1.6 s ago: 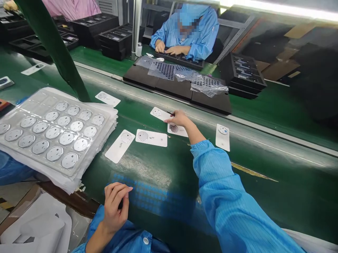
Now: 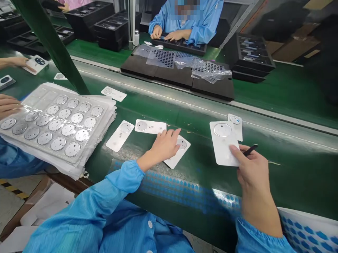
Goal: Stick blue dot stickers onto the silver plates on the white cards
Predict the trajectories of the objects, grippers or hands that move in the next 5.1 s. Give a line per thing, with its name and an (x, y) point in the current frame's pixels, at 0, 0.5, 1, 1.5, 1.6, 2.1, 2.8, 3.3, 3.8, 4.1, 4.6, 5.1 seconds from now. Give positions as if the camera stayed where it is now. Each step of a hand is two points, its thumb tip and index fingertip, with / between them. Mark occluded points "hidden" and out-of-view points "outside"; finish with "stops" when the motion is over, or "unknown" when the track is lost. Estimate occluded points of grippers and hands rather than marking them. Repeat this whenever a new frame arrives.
white card with silver plate: (224, 143) (147, 187) (142, 188) (142, 188) (142, 188) (146, 186) (146, 184) (146, 184) (146, 184) (147, 185) (146, 185) (174, 169)
black tweezers: (248, 151) (177, 157) (120, 160) (121, 160) (126, 158) (158, 158) (159, 157) (159, 157) (159, 157) (173, 159) (151, 221) (202, 196)
left hand: (179, 146)/(180, 131) (147, 179)/(144, 159) (136, 206)/(129, 183) (132, 205)/(129, 183) (130, 202)/(128, 182) (146, 185)/(146, 178) (146, 184)/(146, 177) (146, 184)/(146, 177) (146, 185)/(149, 175) (145, 187)/(150, 174) (145, 187)/(150, 174) (130, 160)/(135, 154)
right hand: (224, 145)/(228, 145) (172, 157)/(166, 155) (111, 165)/(114, 166) (113, 163)/(115, 166) (120, 160)/(121, 163) (151, 159)/(152, 165) (152, 159)/(153, 165) (152, 159)/(153, 164) (152, 159)/(153, 164) (165, 161)/(162, 165) (148, 212)/(144, 202) (194, 177)/(181, 169)

